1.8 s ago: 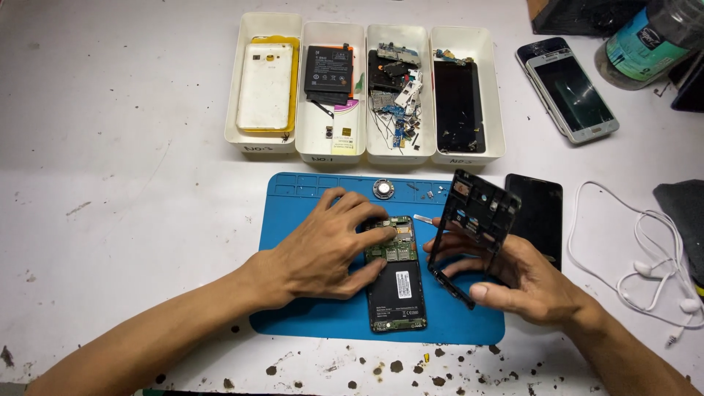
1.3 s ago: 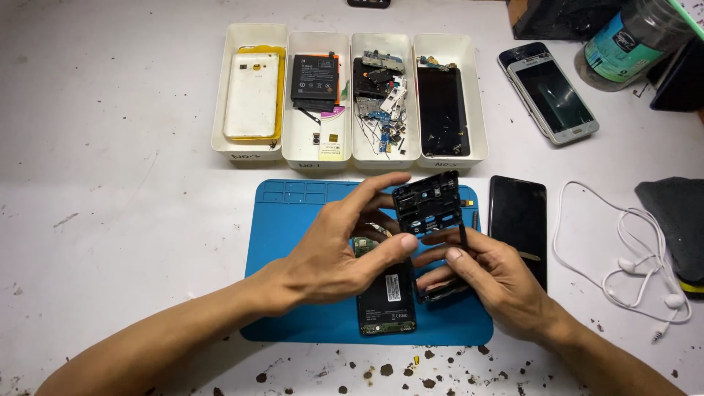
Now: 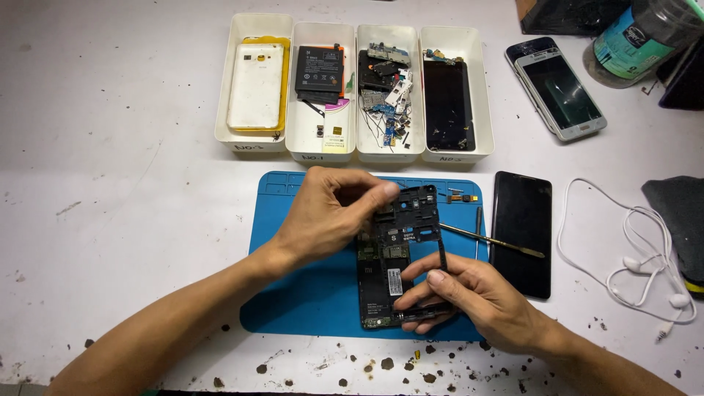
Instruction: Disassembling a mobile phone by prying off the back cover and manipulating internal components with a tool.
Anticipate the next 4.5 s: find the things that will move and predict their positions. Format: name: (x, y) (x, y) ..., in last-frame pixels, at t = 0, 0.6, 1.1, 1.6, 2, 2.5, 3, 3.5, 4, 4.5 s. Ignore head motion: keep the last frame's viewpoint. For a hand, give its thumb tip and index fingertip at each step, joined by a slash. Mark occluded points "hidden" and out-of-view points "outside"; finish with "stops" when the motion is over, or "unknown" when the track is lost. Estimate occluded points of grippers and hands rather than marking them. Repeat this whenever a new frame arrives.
black plastic phone back frame: (415, 249) (417, 241) (407, 251) (392, 241) (392, 253) (374, 251) (375, 248) (375, 265) (379, 269) (344, 268)
left hand: (397, 189)/(393, 207) (379, 229)/(381, 165) (412, 234)/(406, 192) (391, 205)/(399, 181) (381, 209)/(399, 186) (362, 205)/(377, 181) (376, 221)/(383, 182) (365, 226)/(381, 197) (372, 230)/(382, 203) (347, 219)/(353, 197)
right hand: (429, 275)/(404, 278) (433, 266)/(406, 270) (420, 282)/(395, 283) (433, 283)/(406, 282) (412, 350)/(391, 294) (353, 327)/(373, 310) (389, 217)/(391, 188) (401, 200)/(389, 208) (379, 233)/(375, 218) (442, 199)/(433, 189)

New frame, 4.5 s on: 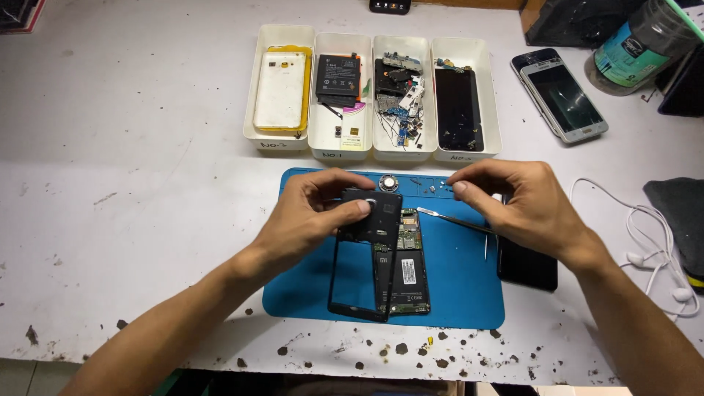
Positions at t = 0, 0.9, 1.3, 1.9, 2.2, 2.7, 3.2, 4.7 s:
black plastic phone back frame: (365, 254) (331, 248) (329, 251) (332, 251) (333, 254) (330, 251) (325, 245) (326, 254)
thin metal pry tool: (480, 228) (476, 226) (474, 228) (480, 235) (478, 236) (469, 243) (476, 239) (494, 258)
left hand: (369, 208)/(374, 188) (339, 208)/(344, 198) (336, 204)/(346, 198) (334, 206)/(347, 200) (342, 215)/(349, 205) (343, 213)/(347, 203) (334, 210)/(335, 193) (437, 207)/(435, 203)
right hand: (456, 192)/(447, 183) (465, 235)/(464, 221) (468, 233)/(462, 215) (467, 229)/(458, 207) (466, 230)/(454, 207) (457, 238)/(446, 215) (463, 230)/(455, 208) (474, 244)/(478, 242)

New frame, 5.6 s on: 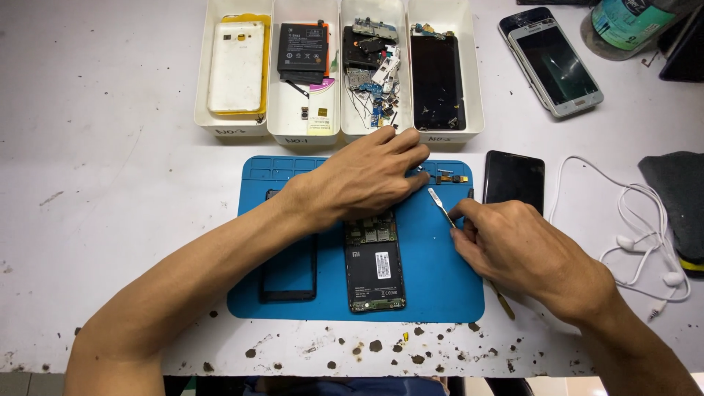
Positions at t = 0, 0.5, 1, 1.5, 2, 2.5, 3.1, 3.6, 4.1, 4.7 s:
black plastic phone back frame: (288, 253) (288, 253) (285, 246) (291, 249) (291, 249) (281, 252) (275, 261) stops
thin metal pry tool: (470, 251) (450, 256) (447, 257) (443, 258) (443, 258) (443, 258) (443, 243) (441, 157) (425, 143) (416, 141)
left hand: (418, 185)/(416, 176) (305, 187)/(281, 195) (289, 307)/(304, 187) (274, 235)/(267, 166) (252, 179)/(246, 177) (277, 245)/(295, 199) (361, 246)/(369, 206) (357, 255)/(367, 215) stops
right hand: (448, 235)/(457, 229) (428, 248)/(442, 226) (391, 321)/(377, 197) (390, 252)/(398, 184) (455, 192)/(467, 196) (466, 237)/(464, 223) (448, 249)/(454, 266) (431, 177)/(422, 170) (412, 167)/(411, 162) (406, 167)/(393, 157)

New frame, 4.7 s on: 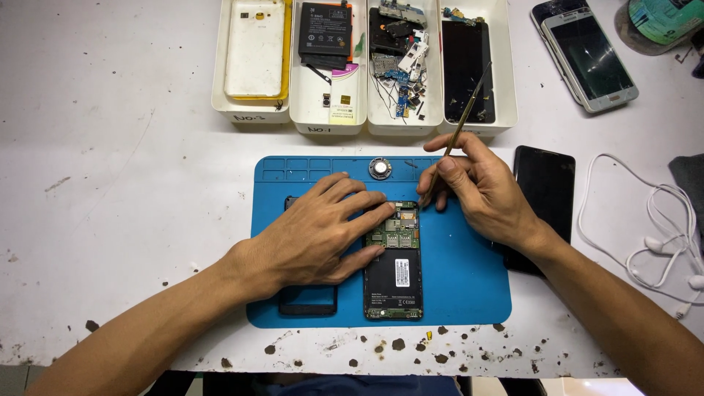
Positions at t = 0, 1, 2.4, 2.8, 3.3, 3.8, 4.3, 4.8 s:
black plastic phone back frame: (308, 262) (308, 262) (300, 238) (294, 240) stops
opened phone with exposed circuit board: (393, 260) (391, 261) (391, 260) (392, 262) (391, 263) (391, 263) (387, 273) (390, 271)
thin metal pry tool: (456, 134) (457, 137) (440, 215) (426, 209) (444, 218) (421, 230) (458, 248) (481, 222)
left hand: (383, 250)/(393, 209) (363, 282)/(355, 255) (318, 284)/(322, 260) (429, 339)/(369, 295) (420, 328)/(371, 274) (380, 313)/(361, 272) (351, 303)/(352, 251) (376, 301)/(395, 250)
right hand: (440, 161)/(424, 150) (435, 169)/(423, 162) (398, 243)/(383, 193) (395, 230)/(413, 206) (412, 233)/(405, 207) (431, 262)/(379, 210) (434, 266)/(406, 222) (460, 232)/(440, 216)

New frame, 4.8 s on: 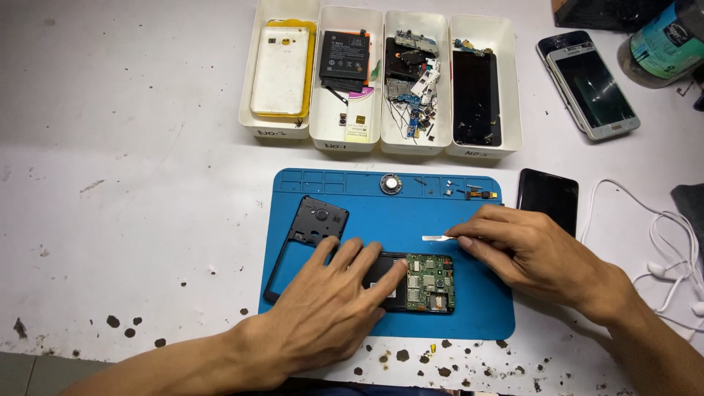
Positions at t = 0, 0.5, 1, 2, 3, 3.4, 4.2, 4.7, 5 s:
thin metal pry tool: (484, 238) (496, 245) (506, 253) (519, 258) (521, 263) (517, 270) (518, 276) (518, 261) (477, 249)
right hand: (464, 247)/(445, 232) (460, 253)/(451, 249) (449, 269)/(440, 258) (443, 271)/(443, 260) (453, 279)/(446, 259) (450, 282)/(438, 256) (452, 284)/(441, 262) (447, 275)/(441, 249) (419, 271)/(410, 264)

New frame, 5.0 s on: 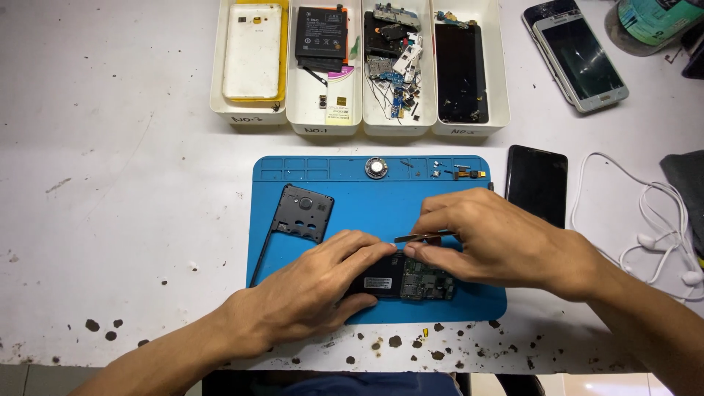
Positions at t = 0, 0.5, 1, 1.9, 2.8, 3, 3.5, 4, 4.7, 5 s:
thin metal pry tool: (468, 230) (504, 225) (514, 240) (509, 252) (490, 264) (496, 268) (480, 271) (471, 270) (466, 272) (460, 276)
left hand: (373, 303)/(394, 248) (372, 301)/(394, 245) (372, 301)/(394, 243) (375, 302)/(390, 236) (377, 289)/(376, 224) (377, 292)/(379, 231) (376, 292)/(380, 235) (376, 291)/(380, 237) (377, 292)/(381, 236) (379, 293)/(376, 230)
right hand: (408, 255)/(400, 248) (451, 249)/(438, 225) (467, 261)/(449, 246) (459, 267)/(442, 249) (447, 270)/(427, 256) (449, 275)/(432, 260) (435, 274)/(418, 263) (423, 273)/(409, 259) (423, 276)/(409, 262) (409, 280)/(396, 266)

